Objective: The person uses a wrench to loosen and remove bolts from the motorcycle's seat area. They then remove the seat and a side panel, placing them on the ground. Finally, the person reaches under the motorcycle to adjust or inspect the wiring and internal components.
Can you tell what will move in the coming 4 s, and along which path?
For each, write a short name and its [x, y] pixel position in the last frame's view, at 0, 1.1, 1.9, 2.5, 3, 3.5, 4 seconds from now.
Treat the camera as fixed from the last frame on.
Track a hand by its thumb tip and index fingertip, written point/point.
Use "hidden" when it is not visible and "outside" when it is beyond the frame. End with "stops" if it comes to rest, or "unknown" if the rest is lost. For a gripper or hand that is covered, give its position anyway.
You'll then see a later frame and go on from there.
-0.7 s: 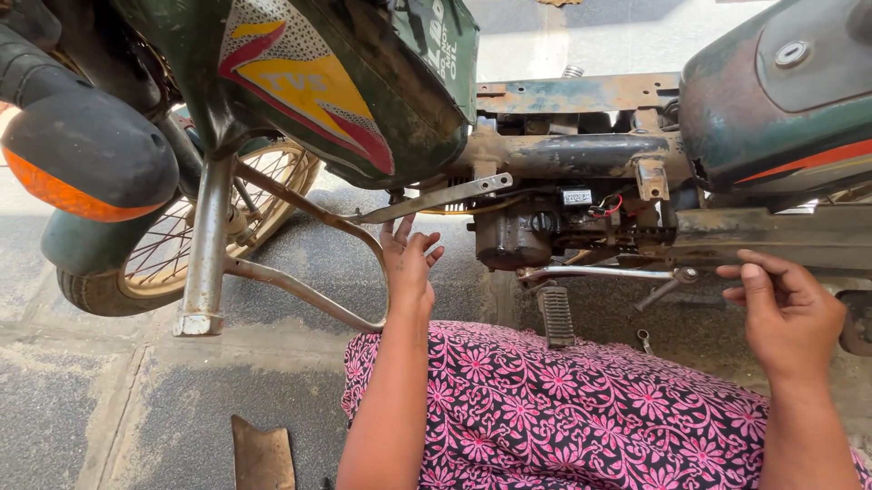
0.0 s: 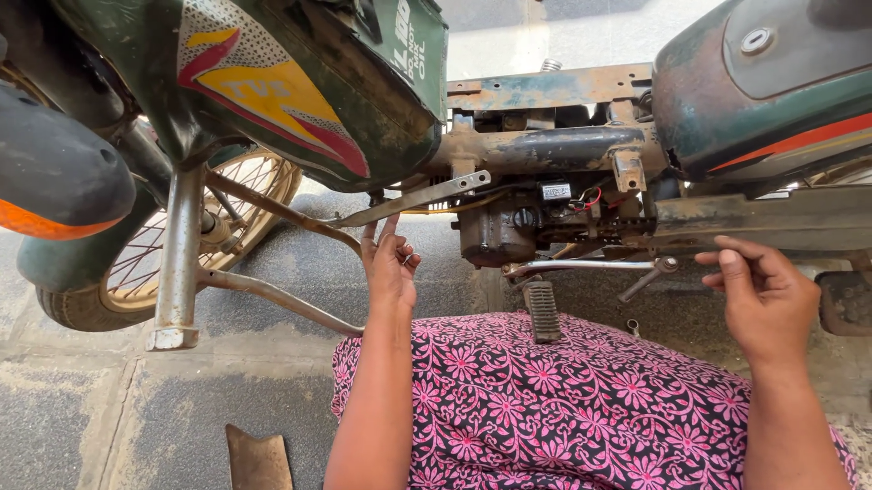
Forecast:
left hand: [396, 235]/[373, 218] [415, 233]/[388, 213] [414, 230]/[388, 213] [433, 246]/[405, 223] [439, 244]/[417, 220] [445, 239]/[427, 218] [448, 237]/[433, 218]
right hand: [727, 252]/[719, 245] [721, 245]/[714, 241] [674, 246]/[667, 234] [579, 210]/[581, 185] [583, 203]/[583, 196] [584, 203]/[585, 195] [578, 196]/[588, 200]

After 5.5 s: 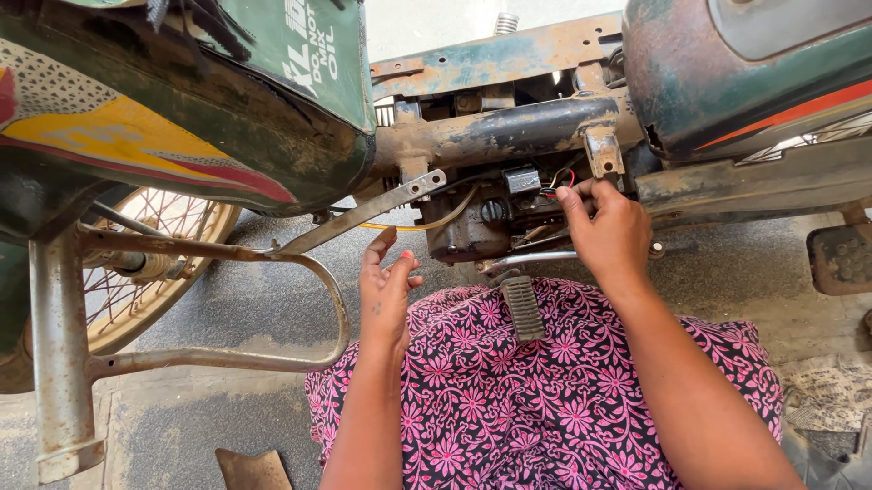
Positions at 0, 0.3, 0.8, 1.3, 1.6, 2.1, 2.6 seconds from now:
left hand: [409, 254]/[393, 232] [410, 253]/[394, 232] [408, 254]/[392, 233] [407, 254]/[391, 231] [390, 258]/[374, 234] [367, 271]/[352, 250] [342, 280]/[329, 263]
right hand: [558, 192]/[574, 198] [560, 190]/[573, 196] [559, 187]/[570, 199] [606, 174]/[609, 190] [859, 256]/[827, 275] [702, 438]/[707, 441] [658, 364]/[654, 348]

